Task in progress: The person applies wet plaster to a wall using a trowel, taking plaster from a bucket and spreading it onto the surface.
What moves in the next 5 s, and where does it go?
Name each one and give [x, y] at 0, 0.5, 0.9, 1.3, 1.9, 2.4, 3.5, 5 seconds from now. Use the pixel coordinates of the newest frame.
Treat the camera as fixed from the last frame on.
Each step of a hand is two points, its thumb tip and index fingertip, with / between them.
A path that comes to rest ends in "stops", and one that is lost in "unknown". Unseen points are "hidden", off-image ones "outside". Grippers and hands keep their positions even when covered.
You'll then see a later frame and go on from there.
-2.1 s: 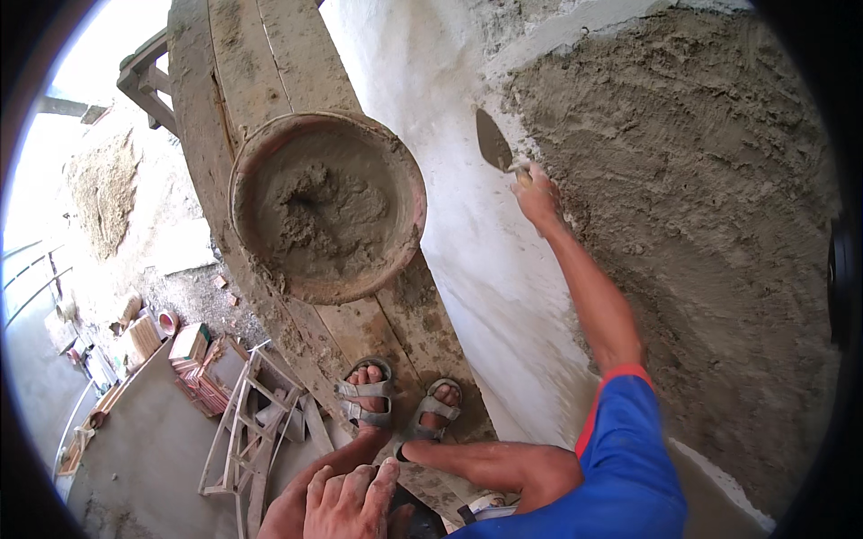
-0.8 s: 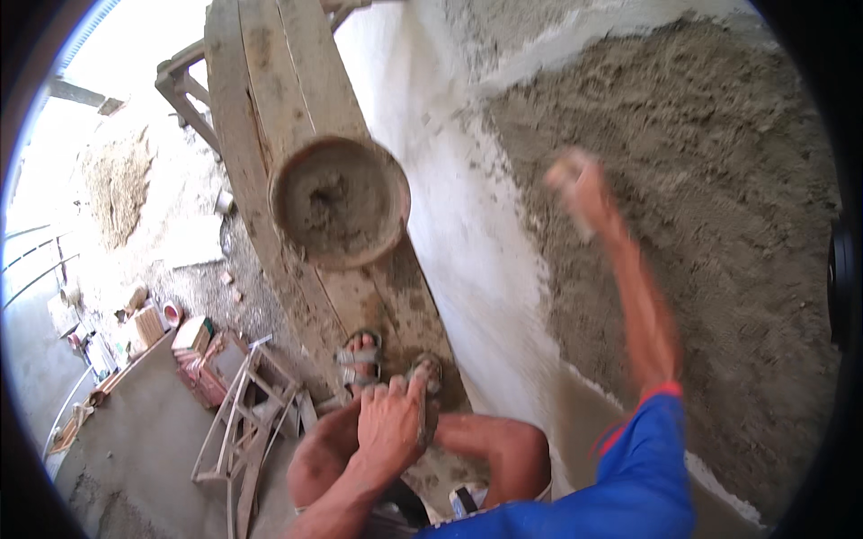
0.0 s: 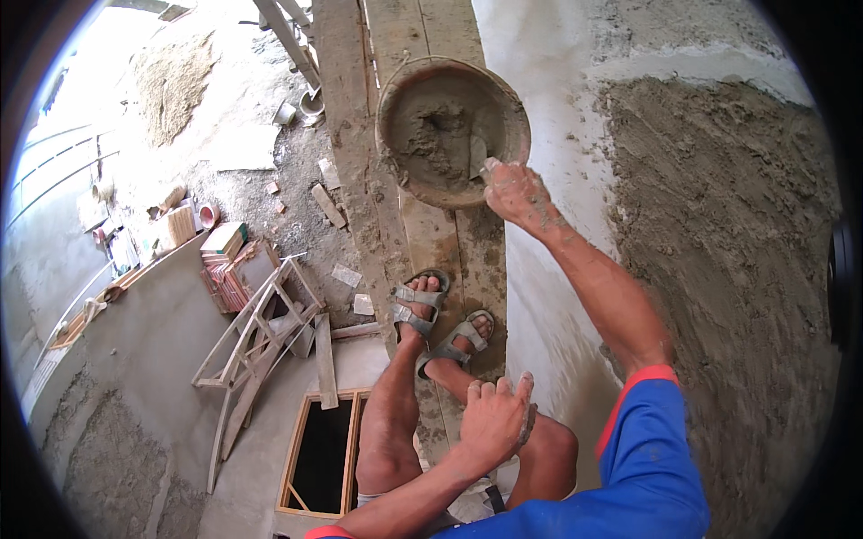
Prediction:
pointed trowel with wooden handle: [477, 155] [468, 163] [516, 180] [725, 205] [654, 127] [753, 207] [562, 237] [728, 209]
left hand: [529, 408]/[522, 376] [528, 408]/[523, 375] [533, 397]/[529, 364] [548, 381]/[546, 346] [520, 392]/[524, 359] [526, 397]/[521, 369] [532, 411]/[526, 386] [551, 404]/[548, 375]
right hand: [495, 183]/[493, 171] [502, 205]/[505, 188] [566, 244]/[578, 214] [736, 226]/[730, 210] [658, 174]/[668, 167] [742, 260]/[754, 250] [605, 287]/[609, 259] [734, 268]/[734, 251]

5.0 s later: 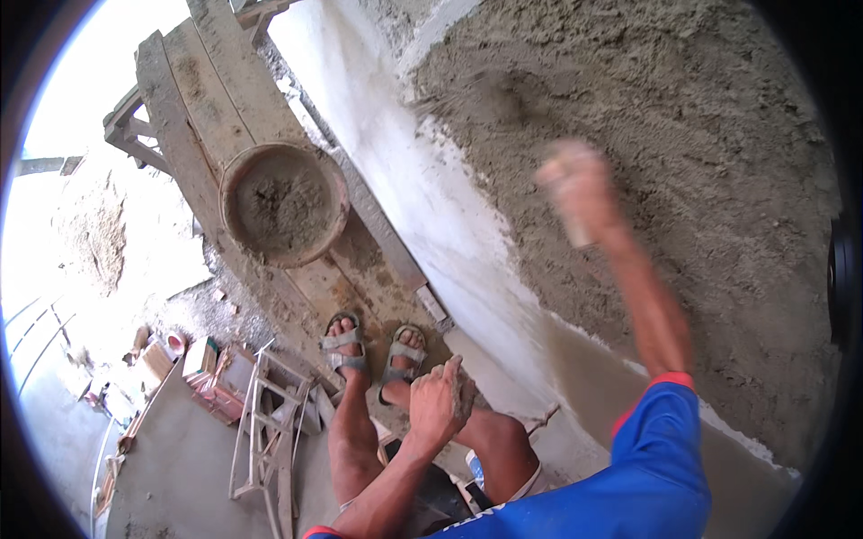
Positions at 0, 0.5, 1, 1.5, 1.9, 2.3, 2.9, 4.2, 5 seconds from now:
pointed trowel with wooden handle: [519, 119] [394, 237] [300, 217] [308, 218] [295, 224] [511, 40] [382, 147] [292, 220] [781, 127]
left hand: [468, 385]/[453, 360] [466, 405]/[451, 387] [468, 391]/[450, 371] [465, 392]/[449, 375] [459, 373]/[443, 355] [456, 351]/[441, 330] [461, 381]/[444, 365] [455, 380]/[438, 361] [458, 366]/[441, 349]
right hand: [560, 169]/[557, 152] [458, 265]/[454, 242] [329, 217]/[328, 216] [352, 236]/[347, 229] [381, 254]/[372, 213] [639, 96]/[614, 80] [435, 197]/[438, 168] [336, 241]/[341, 223] [784, 214]/[784, 183]

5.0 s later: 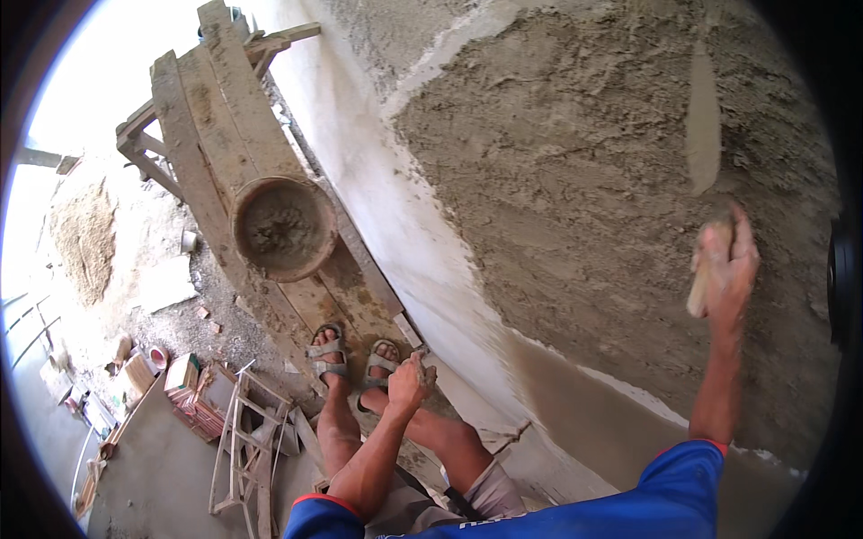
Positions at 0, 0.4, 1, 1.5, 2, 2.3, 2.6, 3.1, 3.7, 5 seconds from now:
pointed trowel with wooden handle: [704, 155] [461, 216] [541, 188] [605, 184] [710, 147] [472, 206] [354, 228] [299, 223] [312, 259] [560, 147]
round plaster bucket: [285, 228] [285, 228] [285, 228] [285, 228] [285, 228] [285, 228] [285, 228] [281, 228] [292, 258] [294, 439]
left hand: [437, 368]/[423, 353] [435, 383]/[423, 367] [426, 388]/[413, 375] [373, 382]/[359, 367] [307, 416]/[292, 405] [321, 395]/[311, 390] [315, 320]/[303, 316] [281, 250]/[282, 247] [279, 292]/[277, 280] [274, 461]/[257, 429]
right hand: [702, 227]/[709, 202] [480, 256]/[490, 240] [551, 235]/[559, 223] [635, 269]/[648, 232] [710, 177]/[697, 149] [526, 275]/[530, 230] [396, 246]/[391, 237] [322, 229]/[325, 227] [352, 278]/[359, 276] [609, 211]/[608, 184]

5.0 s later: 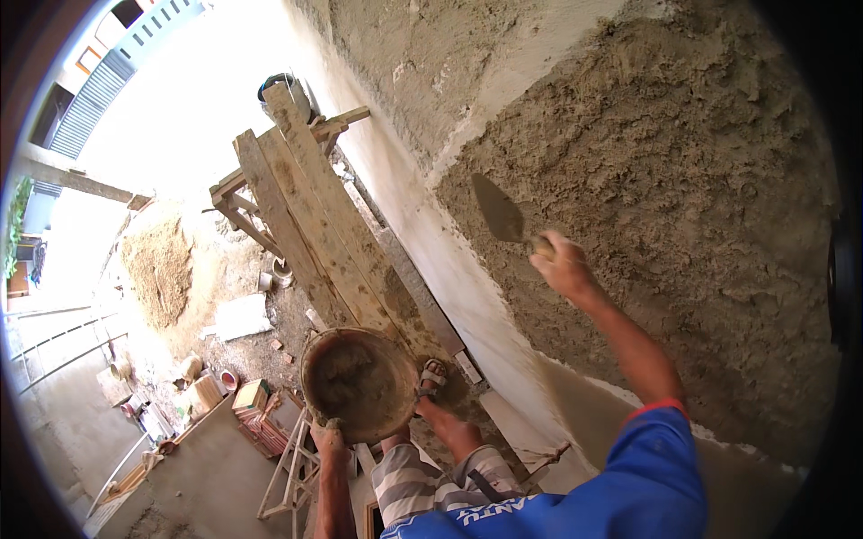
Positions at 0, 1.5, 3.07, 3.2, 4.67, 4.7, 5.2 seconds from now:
pointed trowel with wooden handle: [504, 220] [620, 211] [457, 439] [465, 441] [491, 388] [495, 384] [470, 446]
round plaster bucket: [359, 384] [377, 402] [410, 398] [386, 400] [514, 439] [513, 434] [418, 393]
left hand: [341, 418]/[333, 398] [349, 429]/[345, 411] [357, 416]/[351, 404] [338, 421]/[330, 406] [438, 418]/[424, 378] [439, 416]/[425, 376] [362, 410]/[351, 384]
right hand: [538, 253]/[542, 235] [625, 271]/[622, 271] [539, 459]/[535, 423] [554, 450]/[541, 410] [528, 423]/[528, 399] [528, 418]/[530, 395] [550, 454]/[540, 423]

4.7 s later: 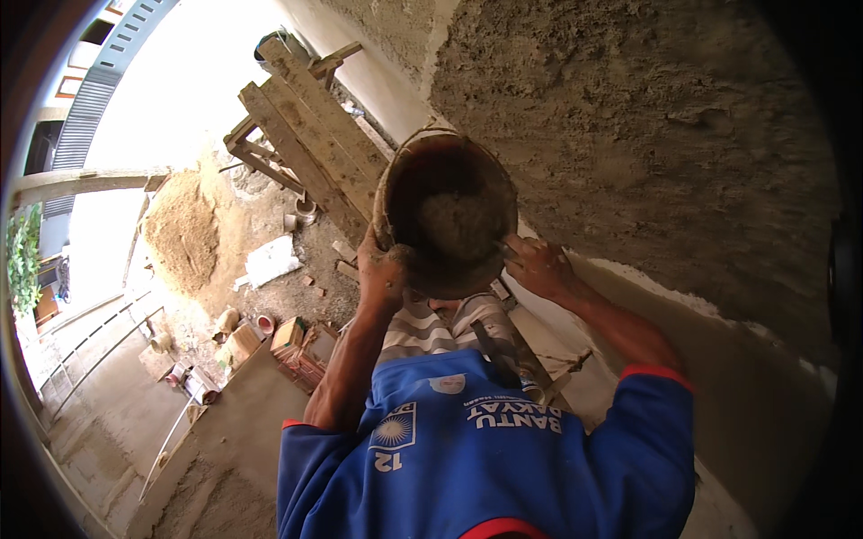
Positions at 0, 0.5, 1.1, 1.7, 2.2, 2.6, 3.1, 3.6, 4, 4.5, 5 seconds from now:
pointed trowel with wooden handle: [469, 229] [433, 261] [494, 215] [473, 261] [479, 222] [457, 270] [582, 143] [502, 225] [461, 256] [461, 200] [506, 55]
round plaster bucket: [445, 213] [383, 221] [398, 243] [461, 225] [441, 207] [384, 195] [385, 233] [447, 227] [461, 231] [416, 197] [334, 235]
left hand: [408, 241]/[396, 210] [354, 262]/[345, 243] [364, 281]/[352, 259] [421, 253]/[412, 216] [404, 252]/[391, 210] [351, 254]/[339, 232] [355, 276]/[342, 248] [412, 261]/[401, 218] [415, 263]/[407, 215] [380, 244]/[365, 206] [306, 286]/[291, 261]
right hand: [506, 262]/[505, 240] [511, 271]/[497, 239] [562, 244]/[554, 219] [492, 278]/[487, 260] [528, 262]/[524, 234] [563, 291]/[542, 239] [632, 200]/[627, 177] [527, 244]/[522, 230] [500, 286]/[501, 268] [523, 244]/[524, 211] [556, 82]/[561, 74]

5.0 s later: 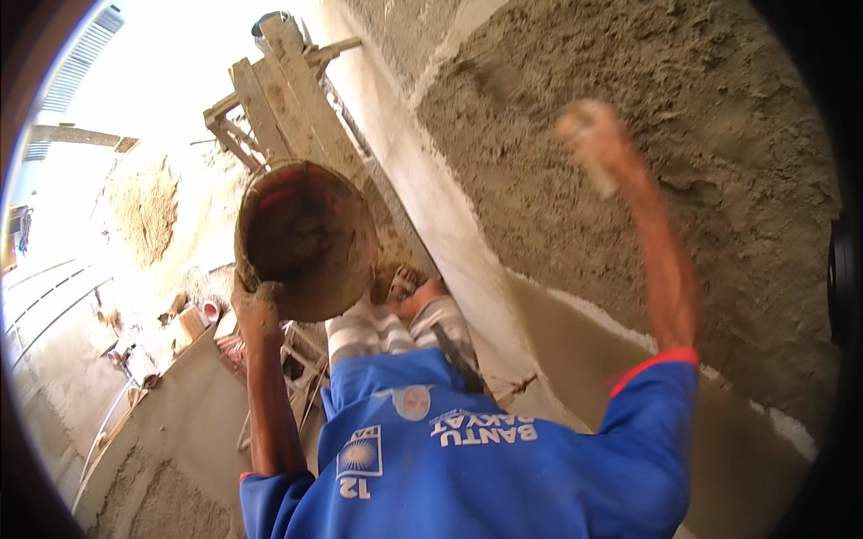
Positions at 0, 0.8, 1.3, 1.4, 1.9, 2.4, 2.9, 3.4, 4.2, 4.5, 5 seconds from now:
pointed trowel with wooden handle: [519, 92] [446, 213] [402, 232] [410, 218] [367, 167] [642, 3] [456, 71] [515, 46] [425, 226] [751, 85] [502, 144]
round plaster bucket: [306, 241] [393, 219] [382, 201] [372, 193] [316, 184] [277, 269] [275, 292] [274, 310] [298, 309] [319, 290] [347, 288]
left hand: [272, 291]/[258, 262] [355, 252]/[343, 207] [339, 243]/[331, 197] [332, 235]/[322, 189] [282, 234]/[266, 209] [252, 315]/[236, 288] [254, 343]/[232, 315] [254, 361]/[233, 340] [282, 344]/[261, 310] [298, 335]/[279, 303] [318, 340]/[298, 303]
right hand: [563, 129]/[565, 120] [477, 235]/[469, 222] [450, 265]/[445, 253] [459, 251]/[456, 240] [452, 199]/[449, 161] [670, 42]/[671, 32] [477, 101]/[483, 90] [528, 79]/[540, 72] [586, 236]/[572, 173] [735, 137]/[735, 126] [527, 178]/[533, 165]

